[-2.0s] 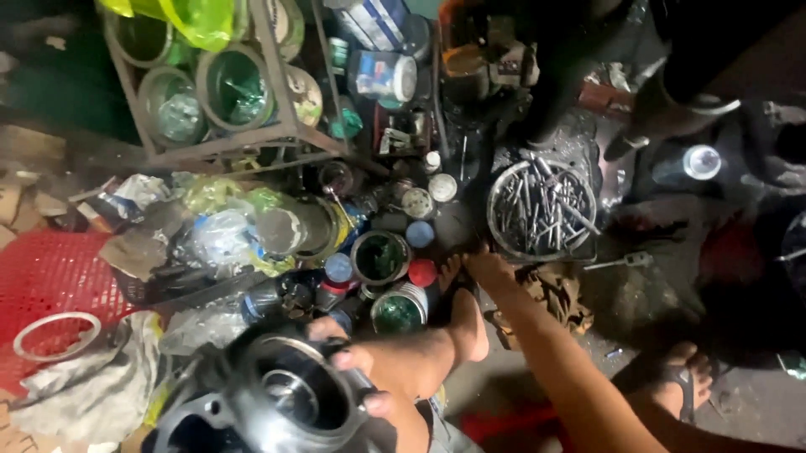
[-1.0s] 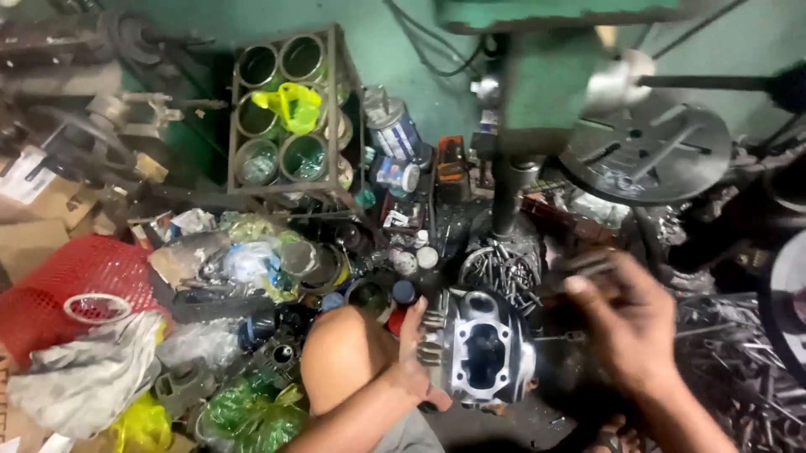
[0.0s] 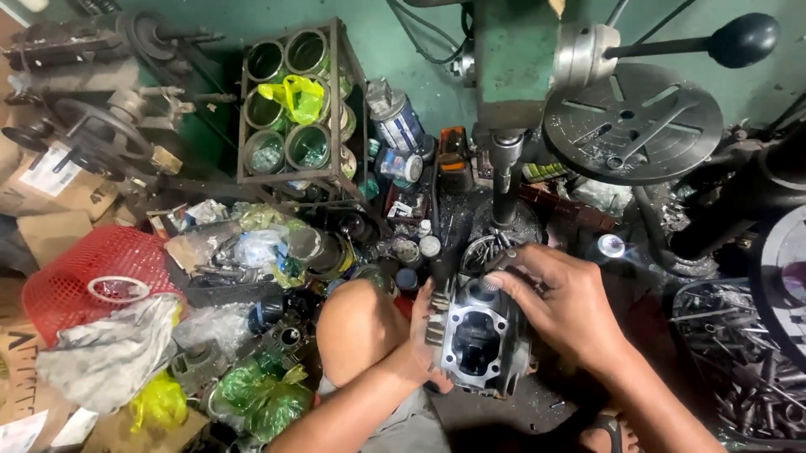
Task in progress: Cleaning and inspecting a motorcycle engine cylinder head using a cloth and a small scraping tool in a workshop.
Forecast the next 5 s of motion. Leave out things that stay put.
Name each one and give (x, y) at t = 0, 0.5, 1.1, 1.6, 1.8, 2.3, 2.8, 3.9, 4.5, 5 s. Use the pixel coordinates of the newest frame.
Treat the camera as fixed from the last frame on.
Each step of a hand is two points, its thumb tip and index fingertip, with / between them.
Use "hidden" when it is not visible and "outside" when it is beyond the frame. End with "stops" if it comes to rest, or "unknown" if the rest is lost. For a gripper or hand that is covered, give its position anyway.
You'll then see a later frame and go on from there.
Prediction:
motorcycle cylinder head: (481, 337) (477, 330) (477, 323) (459, 304) (464, 299) (471, 298) (482, 297) (465, 273) (457, 276) (464, 282)
small steel cutter with stem: (494, 271) (487, 262) (486, 242) (465, 243) (466, 242) hidden hidden (436, 219) (432, 238) (438, 244)
left hand: (435, 278)/(492, 281) (436, 270)/(476, 273) (429, 271)/(482, 273) (416, 260)/(454, 255) (429, 268)/(472, 259) (455, 240)/(472, 251) (493, 298)/(481, 242) (443, 262)/(439, 223) (440, 270)/(432, 237) (443, 274)/(433, 246)
right hand: (492, 282)/(499, 273) (485, 273)/(501, 270) (472, 264)/(491, 260) (452, 289)/(464, 242) (454, 288)/(463, 236) (482, 295)/(484, 246) (478, 299)/(490, 248) (586, 335)/(595, 348) (549, 292)/(554, 298) (514, 293)/(524, 295)

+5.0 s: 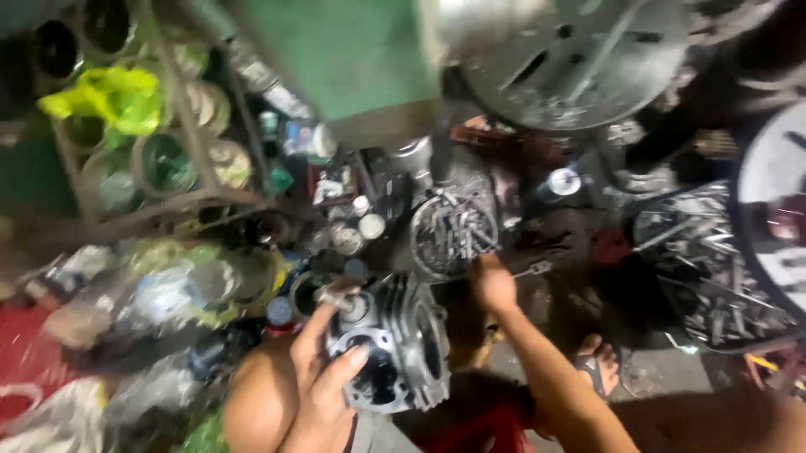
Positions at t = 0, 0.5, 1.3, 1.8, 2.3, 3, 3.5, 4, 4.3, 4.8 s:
motorcycle cylinder head: (390, 346) (385, 378) (411, 442) (430, 451) outside outside outside outside outside outside
small steel cutter with stem: (344, 303) (360, 320) (399, 377) (426, 387) hidden hidden hidden hidden hidden (412, 449)
dark metal rod tool: hidden hidden (452, 316) (459, 389) (460, 359) (466, 369) (492, 390) (489, 416) (463, 411) (500, 420)
left hand: (358, 353)/(341, 301) (364, 383)/(366, 311) (398, 434)/(393, 365) (417, 443)/(420, 377) (422, 450)/(428, 385) outside/(428, 392) outside/(422, 419) outside/(416, 405) outside/(414, 404) outside/(418, 413)
right hand: (468, 267)/(479, 264) (464, 261)/(468, 273) (428, 348)/(448, 325) (455, 393)/(481, 364) (448, 378)/(488, 372) (465, 384)/(487, 392) (463, 400)/(488, 399) (467, 424)/(468, 413) (453, 422)/(481, 442) (469, 427)/(479, 415)

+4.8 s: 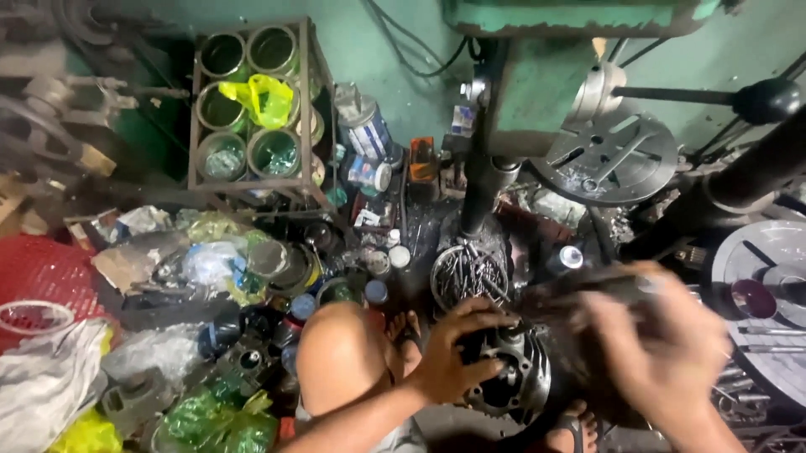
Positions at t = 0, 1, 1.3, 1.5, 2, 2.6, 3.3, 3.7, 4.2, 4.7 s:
motorcycle cylinder head: (508, 371) (513, 362) (509, 365) (512, 362) (510, 368) (508, 360) (496, 341) (501, 353) stops
dark metal rod tool: (592, 294) (608, 309) (565, 301) (582, 305) (573, 308) (656, 303) (596, 275) (540, 281) (544, 283) (560, 301)
left hand: (501, 358)/(514, 318) (507, 356)/(517, 316) (504, 357)/(517, 320) (506, 357)/(518, 322) (506, 363)/(518, 325) (502, 353)/(514, 316) (485, 335)/(496, 298) (495, 342)/(501, 304) stops
right hand: (572, 298)/(576, 295) (592, 310)/(593, 295) (580, 312)/(577, 306) (602, 307)/(590, 316) (569, 318)/(564, 310) (602, 299)/(592, 305) (597, 275)/(597, 282) (536, 292)/(536, 291) (540, 294)/(536, 293) (531, 305)/(535, 299)

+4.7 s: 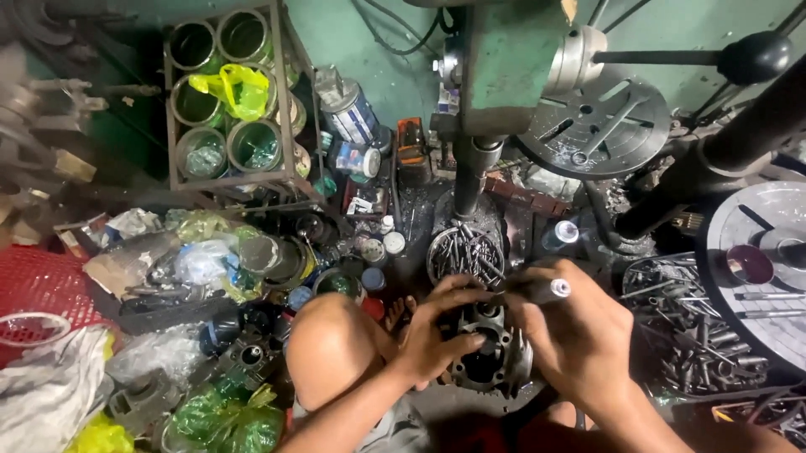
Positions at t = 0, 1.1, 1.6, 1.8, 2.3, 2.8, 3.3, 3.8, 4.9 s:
motorcycle cylinder head: (489, 349) (457, 320) (452, 325) (476, 340) (419, 311) (412, 314) (483, 381) (499, 391) (514, 398)
dark metal rod tool: (539, 291) hidden (563, 311) (512, 298) (561, 264) hidden hidden hidden hidden
left hand: (484, 338)/(491, 296) (430, 297)/(437, 265) (447, 311)/(454, 281) (476, 331)/(477, 286) (424, 309)/(395, 258) (413, 306)/(390, 262) (491, 390)/(507, 355) (513, 391)/(527, 366) (529, 251)/(528, 251)
right hand: (510, 296)/(514, 290) (473, 322)/(469, 313) (553, 291)/(545, 307) (490, 310)/(498, 290) (535, 251)/(536, 265) (492, 299)/(499, 311) (523, 359)/(525, 363) (546, 339)/(552, 349) (672, 293)/(660, 280)

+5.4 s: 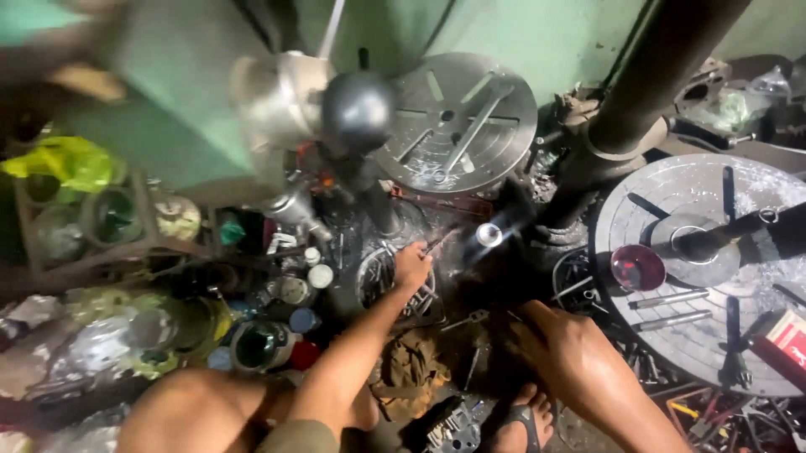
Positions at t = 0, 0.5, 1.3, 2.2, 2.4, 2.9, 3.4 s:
maroon abrasive cloth strip: (438, 247) (388, 326) outside outside outside outside outside
small engine valve: hidden hidden (368, 368) (367, 379) (367, 391) (371, 405) (376, 402)
left hand: (427, 258)/(429, 248) (394, 343)/(403, 277) (335, 383)/(343, 364) (348, 383)/(365, 377) (335, 408)/(348, 422) (344, 413)/(325, 435) (355, 406)/(351, 421)
right hand: (516, 328)/(516, 323) (421, 377)/(413, 355) (378, 379)/(368, 374) (374, 393)/(370, 370) (375, 401)/(374, 427) (383, 412)/(384, 437) (393, 419)/(384, 411)

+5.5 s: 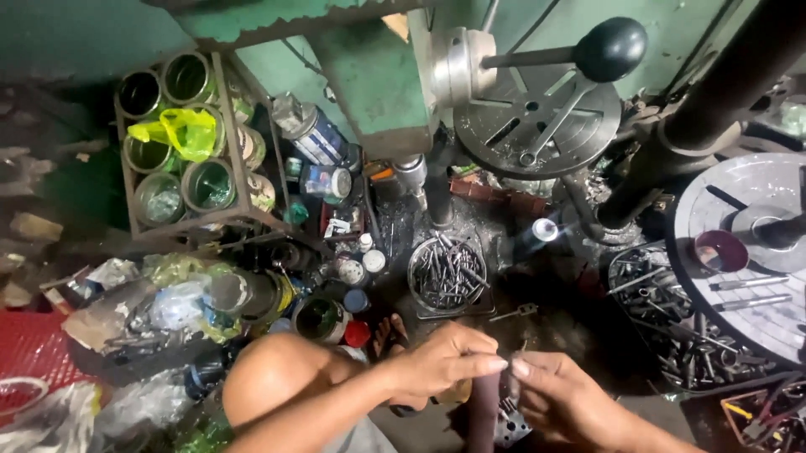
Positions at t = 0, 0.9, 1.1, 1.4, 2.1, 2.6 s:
maroon abrasive cloth strip: (484, 405) (486, 412) (485, 410) (494, 405) (497, 403) (501, 379)
left hand: (503, 360)/(461, 369) (509, 370)/(489, 390) (505, 360)/(471, 371) (505, 354)/(483, 364) (509, 351)/(505, 367) (506, 362)/(502, 376)
right hand: (512, 362)/(520, 390) (527, 376)/(523, 365) (509, 355)/(527, 384) (520, 361)/(517, 356) (516, 349)/(520, 376) (517, 361)/(537, 387)

